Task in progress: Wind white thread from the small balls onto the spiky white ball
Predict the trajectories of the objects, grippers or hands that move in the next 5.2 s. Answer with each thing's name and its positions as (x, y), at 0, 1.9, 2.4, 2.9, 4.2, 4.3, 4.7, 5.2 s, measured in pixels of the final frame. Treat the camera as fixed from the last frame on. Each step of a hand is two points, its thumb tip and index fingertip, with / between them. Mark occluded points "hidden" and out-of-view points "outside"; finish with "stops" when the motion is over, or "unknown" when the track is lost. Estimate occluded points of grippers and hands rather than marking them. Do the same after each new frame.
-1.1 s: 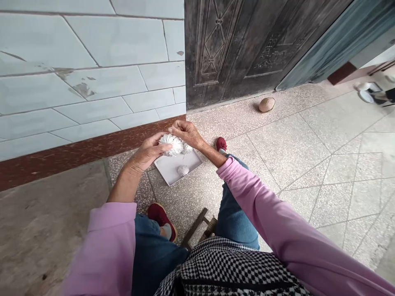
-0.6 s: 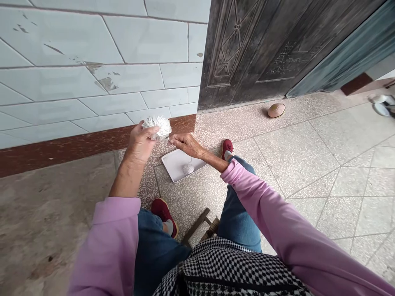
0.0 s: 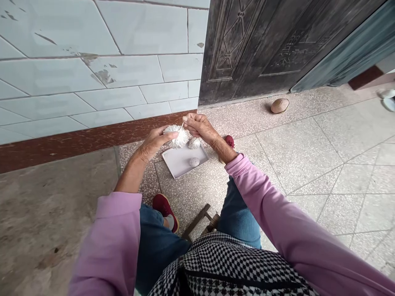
spiky white thread ball: (177, 136) hidden hidden (63, 147) (99, 109) (108, 109) (168, 113) (191, 125)
right hand: (172, 112)/(188, 123) (201, 131)/(210, 137) (198, 97)/(202, 111) (204, 126)/(197, 127) (220, 125)/(213, 127) (218, 125)/(211, 127) (171, 126)/(173, 130) (191, 106)/(199, 121)

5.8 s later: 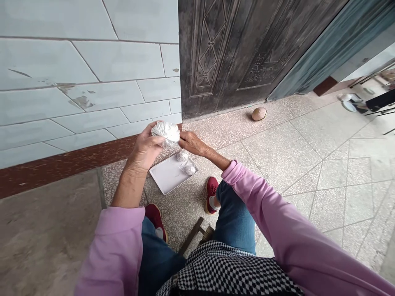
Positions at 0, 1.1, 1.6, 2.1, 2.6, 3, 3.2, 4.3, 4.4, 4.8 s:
spiky white thread ball: (166, 133) (169, 138) (155, 135) (161, 135) (144, 130) (157, 136) (157, 136) (175, 147) (175, 147) (165, 141)
left hand: (166, 138)/(160, 125) (170, 141)/(167, 128) (166, 140)/(152, 126) (162, 137)/(154, 129) (147, 131)/(141, 127) (159, 138)/(152, 131) (158, 138)/(153, 130) (177, 146)/(175, 135) (177, 146)/(175, 135) (163, 141)/(161, 132)
right hand: (174, 139)/(177, 144) (169, 128)/(178, 137) (157, 143)/(169, 152) (160, 139)/(176, 147) (162, 155)/(174, 159) (167, 143)/(160, 138) unknown

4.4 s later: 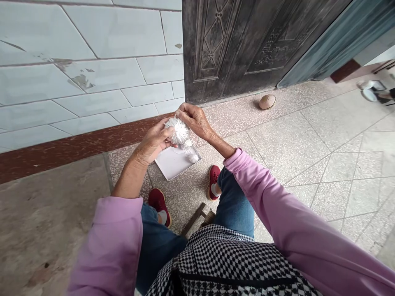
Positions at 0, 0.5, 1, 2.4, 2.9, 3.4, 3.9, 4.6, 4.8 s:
spiky white thread ball: (177, 132) (167, 125) (27, 114) (144, 117) (149, 117) (150, 118) (166, 118) (175, 131) (179, 132)
left hand: (179, 130)/(177, 119) (164, 124)/(162, 115) outside/(31, 109) (139, 108)/(137, 109) (145, 109)/(142, 111) (148, 110)/(145, 111) (164, 114)/(164, 112) (179, 125)/(178, 128) (180, 123)/(180, 130)
right hand: (171, 109)/(179, 119) (168, 114)/(176, 125) (183, 117)/(193, 126) unknown

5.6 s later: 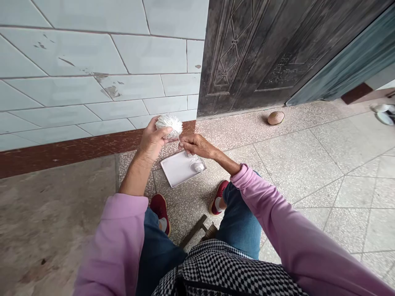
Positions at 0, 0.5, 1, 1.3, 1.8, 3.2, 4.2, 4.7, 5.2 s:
spiky white thread ball: (169, 127) (186, 141) (179, 130) (175, 130) (177, 133) (191, 142) (182, 130) (174, 127) (184, 138)
left hand: (174, 130)/(166, 120) (189, 146)/(190, 134) (177, 133)/(178, 124) (178, 136)/(174, 121) (183, 132)/(176, 127) (194, 135)/(193, 134) (184, 130)/(182, 127) (174, 122)/(174, 123) (192, 137)/(187, 131)
right hand: (175, 144)/(181, 150) (184, 117)/(194, 130) (182, 130)/(191, 138) (183, 139)/(183, 145) (180, 142)/(185, 148) (181, 127)/(196, 135) (185, 127)/(194, 134) (181, 148)/(182, 154) (184, 129)/(194, 136)

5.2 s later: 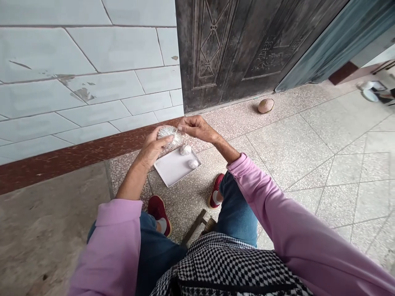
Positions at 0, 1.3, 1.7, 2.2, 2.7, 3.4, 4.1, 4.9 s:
spiky white thread ball: (170, 137) hidden (177, 140) (174, 139) (163, 129) (175, 139) (175, 139) (172, 140)
right hand: (170, 128)/(180, 134) (158, 130)/(171, 137) (162, 119)/(182, 126) (162, 118)/(181, 125) (169, 127)/(173, 134) (165, 112)/(184, 124) (164, 117)/(181, 128) (164, 132)/(172, 129)

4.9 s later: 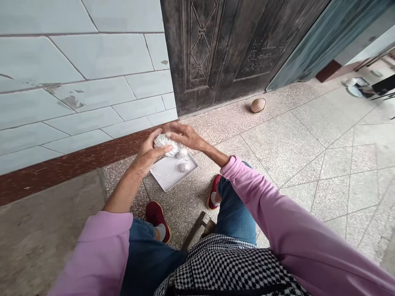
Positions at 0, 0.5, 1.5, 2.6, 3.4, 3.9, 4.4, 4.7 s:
spiky white thread ball: (166, 145) (169, 144) (175, 137) (161, 135) (169, 142) (167, 147) (156, 137) (147, 138)
left hand: (173, 149)/(166, 133) (176, 145)/(168, 136) (179, 131)/(174, 128) (165, 132)/(161, 130) (170, 142)/(170, 137) (172, 151)/(167, 139) (163, 138)/(151, 129) (160, 142)/(147, 130)
right hand: (158, 136)/(165, 134) (161, 140)/(166, 139) (165, 127)/(174, 133) (159, 126)/(163, 130) (162, 121)/(176, 133) (161, 125)/(174, 135) unknown

